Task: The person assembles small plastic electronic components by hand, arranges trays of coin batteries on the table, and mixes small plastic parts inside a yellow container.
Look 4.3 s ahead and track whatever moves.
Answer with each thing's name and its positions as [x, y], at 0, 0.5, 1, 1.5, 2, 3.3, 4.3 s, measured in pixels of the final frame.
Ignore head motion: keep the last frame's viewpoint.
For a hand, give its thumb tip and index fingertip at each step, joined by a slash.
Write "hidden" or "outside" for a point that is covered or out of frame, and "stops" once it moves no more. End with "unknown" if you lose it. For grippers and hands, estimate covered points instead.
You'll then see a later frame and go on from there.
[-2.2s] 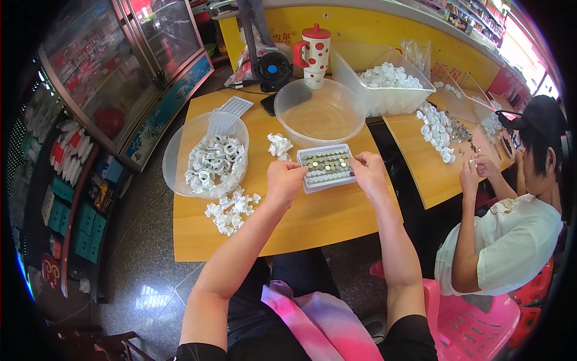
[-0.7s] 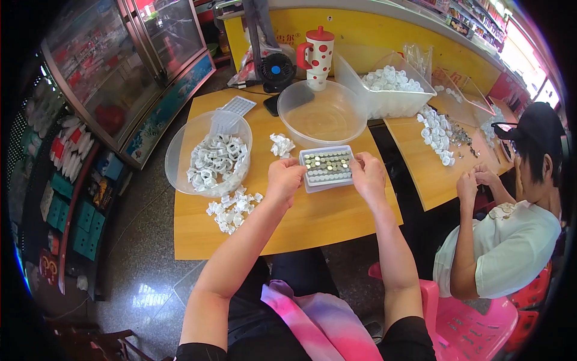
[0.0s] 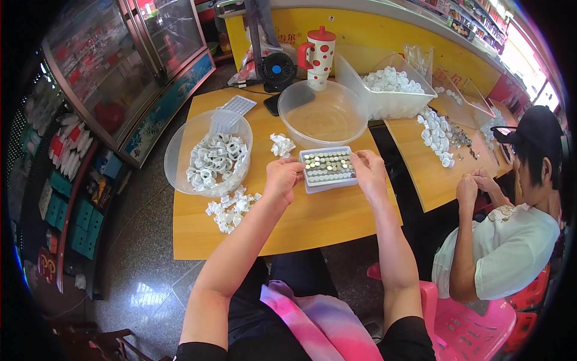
white tray of coin batteries (thicker): [328, 168] [328, 167] [329, 167] [329, 166] [330, 166] [331, 166] [305, 215]
left hand: [305, 164]/[302, 159] [307, 167]/[307, 161] [307, 167]/[308, 160] [306, 168]/[306, 161] [308, 168]/[308, 161] [306, 165]/[307, 154] [281, 218]/[286, 204]
right hand: [352, 155]/[354, 155] [351, 155]/[351, 154] [351, 157]/[352, 153] [351, 163]/[355, 150] [355, 162]/[354, 150] [356, 163]/[359, 150] [333, 212]/[335, 197]

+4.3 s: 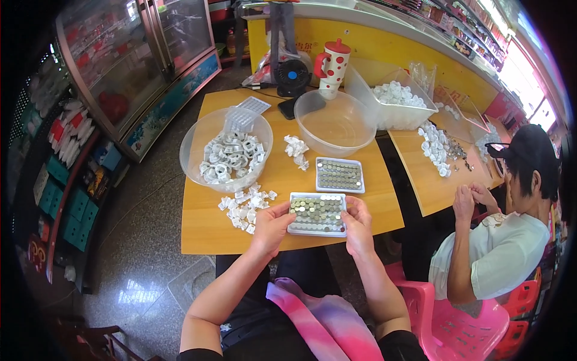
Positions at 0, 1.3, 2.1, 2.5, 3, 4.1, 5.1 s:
white tray of coin batteries (thinner): [340, 175] [340, 175] [341, 174] [342, 174] [349, 178] [362, 186] [360, 185]
left hand: [295, 216]/[299, 203] [301, 229]/[289, 195] [317, 173]/[321, 163] [316, 174]/[322, 168] [323, 175]/[327, 167] [340, 181]/[342, 173] [198, 169]/[206, 157]
right hand: [342, 212]/[344, 198] [371, 201]/[368, 196] [361, 178]/[365, 170] [361, 176]/[366, 169] [365, 183]/[366, 174] [381, 192]/[380, 182] [347, 12]/[346, 0]

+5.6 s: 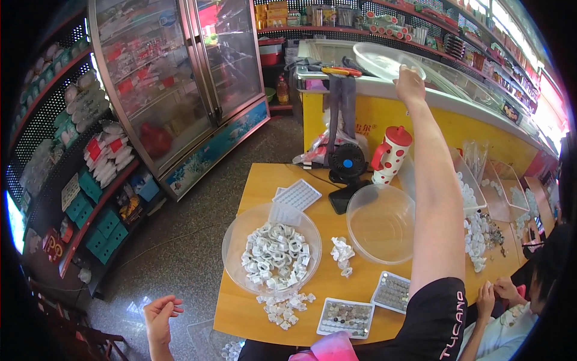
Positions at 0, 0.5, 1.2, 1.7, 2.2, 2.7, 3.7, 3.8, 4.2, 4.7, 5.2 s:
white tray of coin batteries (thinner): [393, 292] [393, 292] [393, 292] [397, 295] [410, 304] [414, 318] [417, 331] [417, 333] [418, 347] [419, 359] outside
round clear plastic lid: [388, 62] [357, 194] [305, 351] [316, 355] outside outside [399, 346] [400, 347] [400, 353] [404, 357] outside
left hand: [172, 304]/[174, 297] [262, 300]/[260, 243] outside/[277, 347] outside/[288, 350] outside/[343, 359] outside/[354, 351] [370, 343]/[380, 323] [371, 343]/[380, 324] [372, 347]/[382, 324] [373, 349]/[384, 326] [377, 356]/[390, 336]
right hand: [398, 80]/[401, 73] [408, 257]/[413, 254] [416, 294]/[418, 288] [410, 293]/[418, 281] [423, 304]/[429, 294] [425, 315]/[428, 308] [420, 327]/[425, 314] [420, 330]/[424, 316] [420, 341]/[426, 326] [416, 354]/[425, 338] outside/[421, 349]

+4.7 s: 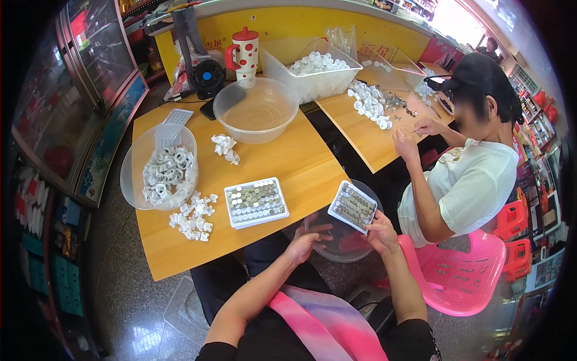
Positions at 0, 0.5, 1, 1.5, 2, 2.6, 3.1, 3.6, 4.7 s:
white tray of coin batteries (thinner): [352, 207] [359, 225] [359, 232] [372, 233] [375, 214] [390, 167] [424, 111] stops
round clear plastic lid: [345, 223] [358, 230] [361, 237] [372, 242] [377, 226] [390, 174] [424, 112] stops
left hand: [319, 239]/[317, 213] [329, 245]/[330, 221] [330, 251]/[333, 228] [342, 256]/[345, 229] [338, 240]/[338, 207] [365, 198]/[349, 181] [264, 249]/[268, 235] [234, 240]/[218, 217] [227, 233]/[219, 216]
right hand: [367, 226]/[366, 207] [372, 241]/[372, 222] [370, 248]/[367, 238] [389, 245]/[383, 239] [410, 230]/[425, 215] [425, 194]/[414, 188] [382, 191]/[377, 188] [308, 214]/[311, 189] [403, 136]/[414, 126]

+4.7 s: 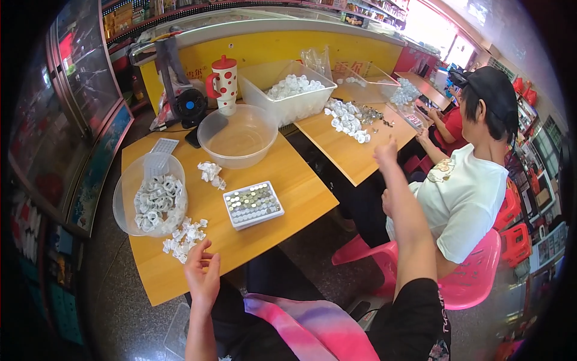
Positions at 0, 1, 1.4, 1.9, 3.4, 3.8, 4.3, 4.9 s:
yellow plastic container: hidden hidden hidden hidden hidden [156, 283] [115, 313] [184, 305]
left hand: [220, 254]/[212, 238] [149, 205]/[147, 198] [167, 204]/[166, 201] [155, 194]/[152, 187] [202, 294]/[201, 292] [166, 297]/[165, 294] [123, 337]/[128, 340] [163, 330]/[164, 337]
right hand: [385, 146]/[395, 135] [294, 225]/[289, 221] [289, 247]/[281, 244] [257, 258]/[251, 256] [261, 270]/[247, 266] [279, 279]/[266, 278] [271, 296]/[259, 294] [199, 325]/[178, 308]

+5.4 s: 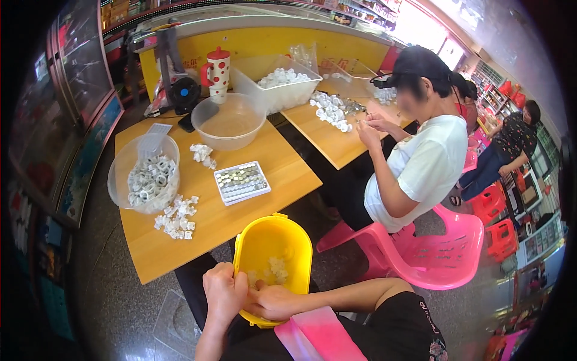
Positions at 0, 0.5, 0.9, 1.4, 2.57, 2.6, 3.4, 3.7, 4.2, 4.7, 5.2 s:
yellow plastic container: [273, 269] [306, 268] [307, 244] [291, 247] [284, 258] [281, 262] [287, 262] [289, 261] [327, 233] [364, 155] [378, 122]
handful of small white plastic parts: hidden hidden [309, 249] hidden hidden hidden [289, 270] [193, 219] [186, 211] [184, 215] [184, 215]
left hand: [238, 274]/[233, 281] [258, 262]/[251, 265] [275, 244]/[270, 247] [283, 240]/[276, 245] [318, 272]/[315, 256] [321, 274]/[318, 257] [301, 255]/[300, 255] [197, 211]/[194, 206] [185, 209]/[181, 203] [172, 212]/[172, 198] [152, 208]/[150, 201]
right hand: [248, 310]/[243, 295] [251, 291]/[246, 285] [299, 248]/[295, 239] [315, 228]/[309, 222] [332, 219]/[318, 197] [330, 222]/[316, 200] [330, 231]/[318, 213] [330, 233]/[318, 217] [363, 213]/[356, 194] [394, 171]/[388, 162] [404, 146]/[400, 143]

